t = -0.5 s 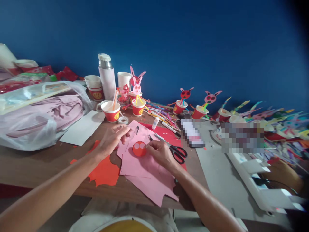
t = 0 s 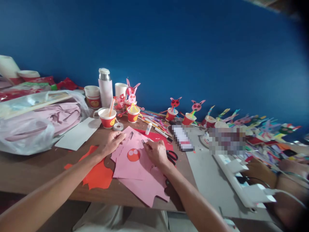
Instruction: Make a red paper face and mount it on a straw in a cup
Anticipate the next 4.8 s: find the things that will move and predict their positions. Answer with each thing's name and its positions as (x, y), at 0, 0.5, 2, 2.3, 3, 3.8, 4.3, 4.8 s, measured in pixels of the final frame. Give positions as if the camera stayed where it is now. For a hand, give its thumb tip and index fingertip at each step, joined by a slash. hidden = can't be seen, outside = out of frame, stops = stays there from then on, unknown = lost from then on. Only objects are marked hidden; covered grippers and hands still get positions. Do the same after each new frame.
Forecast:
black ballpoint pen: (144, 143) (145, 143) (154, 152) (159, 151) (152, 151) (155, 147) (155, 145) (154, 150)
left hand: (127, 134)/(125, 141) (125, 131)/(116, 139) (128, 138)/(119, 145) (129, 139)/(120, 147) (130, 140)/(121, 147) (130, 139)/(125, 147) (130, 148)/(134, 149) (127, 167)/(135, 155)
right hand: (145, 144)/(146, 150) (146, 143)/(147, 143) (146, 144)/(145, 140) (149, 143)/(143, 141) (143, 146)/(142, 142) (146, 144)/(146, 143) (146, 143)/(147, 141) (144, 148)/(143, 148)

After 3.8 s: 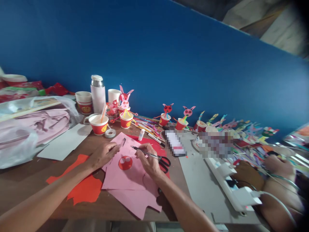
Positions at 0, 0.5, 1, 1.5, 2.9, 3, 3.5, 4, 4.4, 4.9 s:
left hand: (121, 146)/(116, 155) (121, 156)/(125, 156) (117, 177)/(126, 163) (118, 174)/(126, 164) (118, 174)/(125, 166) stops
right hand: (138, 151)/(138, 150) (138, 149)/(139, 148) (136, 155)/(134, 155) (135, 157)/(136, 160) stops

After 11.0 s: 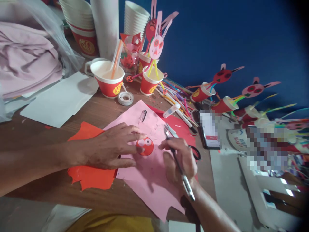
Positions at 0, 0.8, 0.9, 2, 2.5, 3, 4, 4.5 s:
black ballpoint pen: (180, 166) (167, 162) (177, 163) (168, 150) stops
left hand: (135, 161)/(145, 154) (135, 162)/(139, 156) (135, 162)/(139, 157) (135, 161)/(137, 156) stops
right hand: (166, 152)/(167, 143) (155, 151)/(150, 140) (159, 149)/(152, 138) (148, 145)/(152, 147) stops

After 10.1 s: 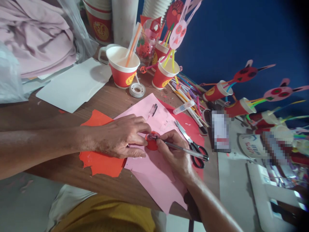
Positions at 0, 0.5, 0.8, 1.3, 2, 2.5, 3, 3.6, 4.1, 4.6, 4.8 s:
black ballpoint pen: (178, 147) (180, 147) (179, 147) (181, 147) (180, 147) (180, 147) (189, 154) (174, 192) (182, 160) (181, 154) (180, 153)
right hand: (158, 140)/(161, 142) (159, 140)/(161, 143) (158, 140)/(161, 143) (159, 140)/(162, 143) (159, 140)/(162, 142) (159, 139)/(162, 141) (163, 144)/(165, 146) (153, 177)/(150, 175) (162, 146)/(164, 142) (159, 142)/(161, 144) (159, 142)/(160, 144)

